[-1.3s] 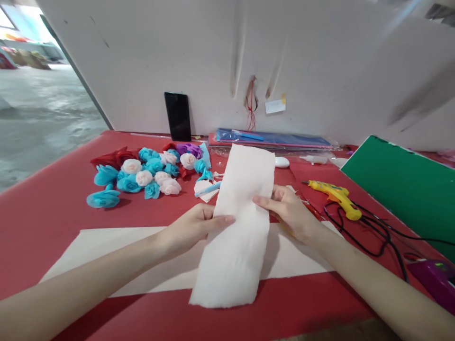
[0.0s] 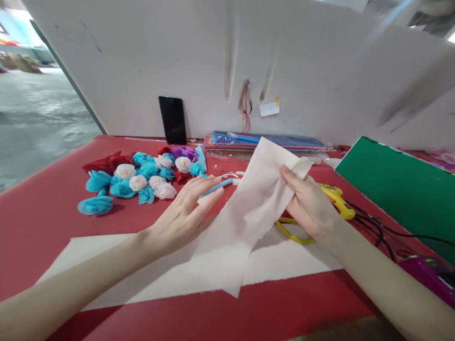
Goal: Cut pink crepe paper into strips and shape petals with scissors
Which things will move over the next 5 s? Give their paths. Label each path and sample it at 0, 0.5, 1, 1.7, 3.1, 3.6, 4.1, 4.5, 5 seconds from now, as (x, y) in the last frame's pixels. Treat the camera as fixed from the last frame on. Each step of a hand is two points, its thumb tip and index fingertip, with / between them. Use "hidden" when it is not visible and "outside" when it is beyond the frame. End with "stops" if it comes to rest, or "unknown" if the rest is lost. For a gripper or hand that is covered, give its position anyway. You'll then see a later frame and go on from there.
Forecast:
pale pink crepe paper strip: (249, 213) (248, 241) (244, 240) (251, 222) (238, 216) (251, 197) (248, 202) (246, 209) (248, 203)
left hand: (206, 209)/(229, 191) (225, 246)/(251, 259) (236, 264)/(255, 265) (232, 222)/(228, 250) (227, 212)/(226, 245) (226, 218)/(225, 227) unknown
right hand: (278, 164)/(274, 161) (264, 175)/(262, 176) (251, 188)/(250, 195) (262, 211)/(253, 220) (256, 200)/(257, 225) (278, 178)/(275, 198) (274, 183)/(260, 181) (264, 186)/(258, 191) (268, 178)/(270, 196)

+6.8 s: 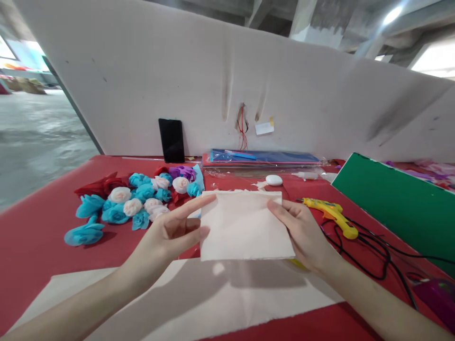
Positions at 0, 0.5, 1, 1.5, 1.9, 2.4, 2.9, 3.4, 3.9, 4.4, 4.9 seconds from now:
pale pink crepe paper strip: (245, 225) (254, 293) (255, 296) (247, 331) (277, 286) (258, 315) (240, 290) (240, 253) (240, 294) (240, 294) (239, 290)
right hand: (266, 202)/(268, 221) (251, 259)/(248, 264) (239, 250)/(258, 269) (234, 260)/(240, 283) (264, 218)/(263, 238) (255, 237)/(251, 255) (247, 251)/(247, 255) (257, 234)/(250, 236) (273, 252)/(275, 275) (278, 253)/(280, 273) (262, 233)/(276, 258)

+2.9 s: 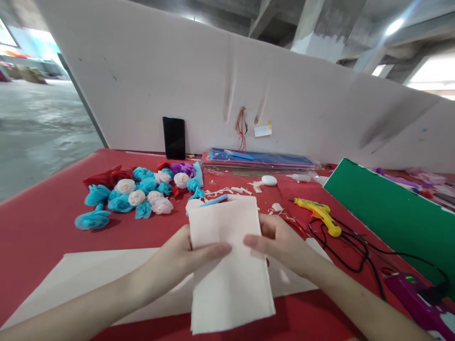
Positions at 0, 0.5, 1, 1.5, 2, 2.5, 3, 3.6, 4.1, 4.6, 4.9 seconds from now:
pale pink crepe paper strip: (230, 265) (232, 236) (229, 264) (230, 264) (229, 263) (226, 243) (226, 244) (229, 250) (230, 241) (226, 232) (230, 231)
left hand: (236, 243)/(239, 231) (225, 234)/(226, 244) (206, 236)/(214, 250) (207, 238)/(213, 254) (210, 237)/(215, 252) (204, 229)/(212, 233) (204, 230)/(213, 235) (201, 213)/(216, 237) (219, 261)/(232, 239) unknown
right hand: (237, 233)/(238, 239) (247, 221)/(241, 223) (259, 237)/(257, 250) (263, 237)/(262, 250) (252, 221)/(261, 241) (258, 215)/(234, 219) (250, 216)/(237, 233) (247, 234)/(243, 232) (241, 229)/(237, 228) (255, 205)/(244, 221) (249, 216)/(247, 210)

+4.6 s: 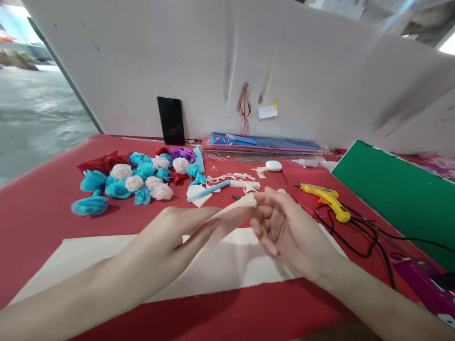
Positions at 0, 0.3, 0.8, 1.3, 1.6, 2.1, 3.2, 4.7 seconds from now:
pale pink crepe paper strip: (229, 218) (233, 217) (240, 238) (231, 248) (236, 262) (231, 250) (216, 229) (245, 224)
right hand: (261, 189)/(249, 206) (254, 200)/(251, 195) (244, 213)/(249, 221) (236, 226)/(255, 240) (235, 234)/(250, 243) (232, 227)/(250, 247) (239, 215)/(238, 229) (251, 206)/(252, 204)

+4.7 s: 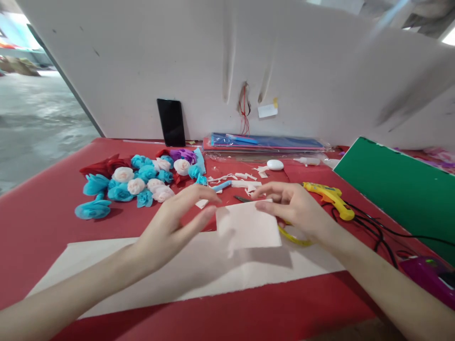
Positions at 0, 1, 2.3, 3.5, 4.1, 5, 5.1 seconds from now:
pale pink crepe paper strip: (247, 225) (237, 215) (237, 227) (232, 241) (233, 231) (232, 250) (232, 251)
left hand: (214, 208)/(220, 212) (228, 219)/(239, 221) (223, 227)/(231, 257) (204, 234)/(218, 255) (227, 236)/(241, 240) (223, 246)/(244, 239) (228, 248)/(242, 240)
right hand: (253, 206)/(254, 205) (247, 207)/(242, 202) (255, 226)/(244, 217) (267, 233)/(263, 253) (258, 224)/(251, 225) (257, 234)/(248, 242) (255, 236)/(250, 244)

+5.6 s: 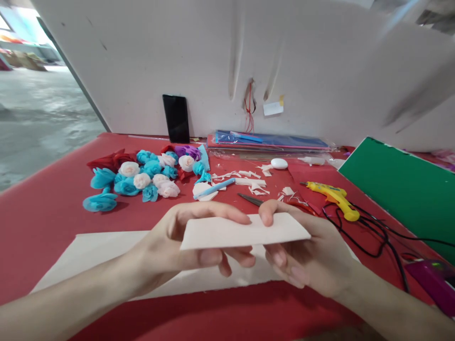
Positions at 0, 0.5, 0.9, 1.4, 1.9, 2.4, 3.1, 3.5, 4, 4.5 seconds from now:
pale pink crepe paper strip: (244, 232) (243, 226) (231, 207) (239, 280) (228, 283) (223, 289) (216, 293) (219, 285) (230, 287) (248, 263)
left hand: (228, 257)/(249, 223) (232, 230)/(250, 222) (223, 208)/(197, 258) (244, 252)/(236, 276) (236, 232)/(209, 262) (236, 235)/(212, 264) (237, 236)/(230, 272) (239, 235)/(222, 269) (249, 259)/(215, 278) (249, 282)/outside
right hand: (275, 213)/(271, 227) (284, 212)/(270, 222) (262, 219)/(239, 216) (233, 250)/(238, 244) (229, 259)/(237, 245) (225, 266)/(239, 260) (224, 265)/(243, 262) (232, 246)/(242, 251) (230, 246)/(243, 248) (251, 213)/(265, 221)

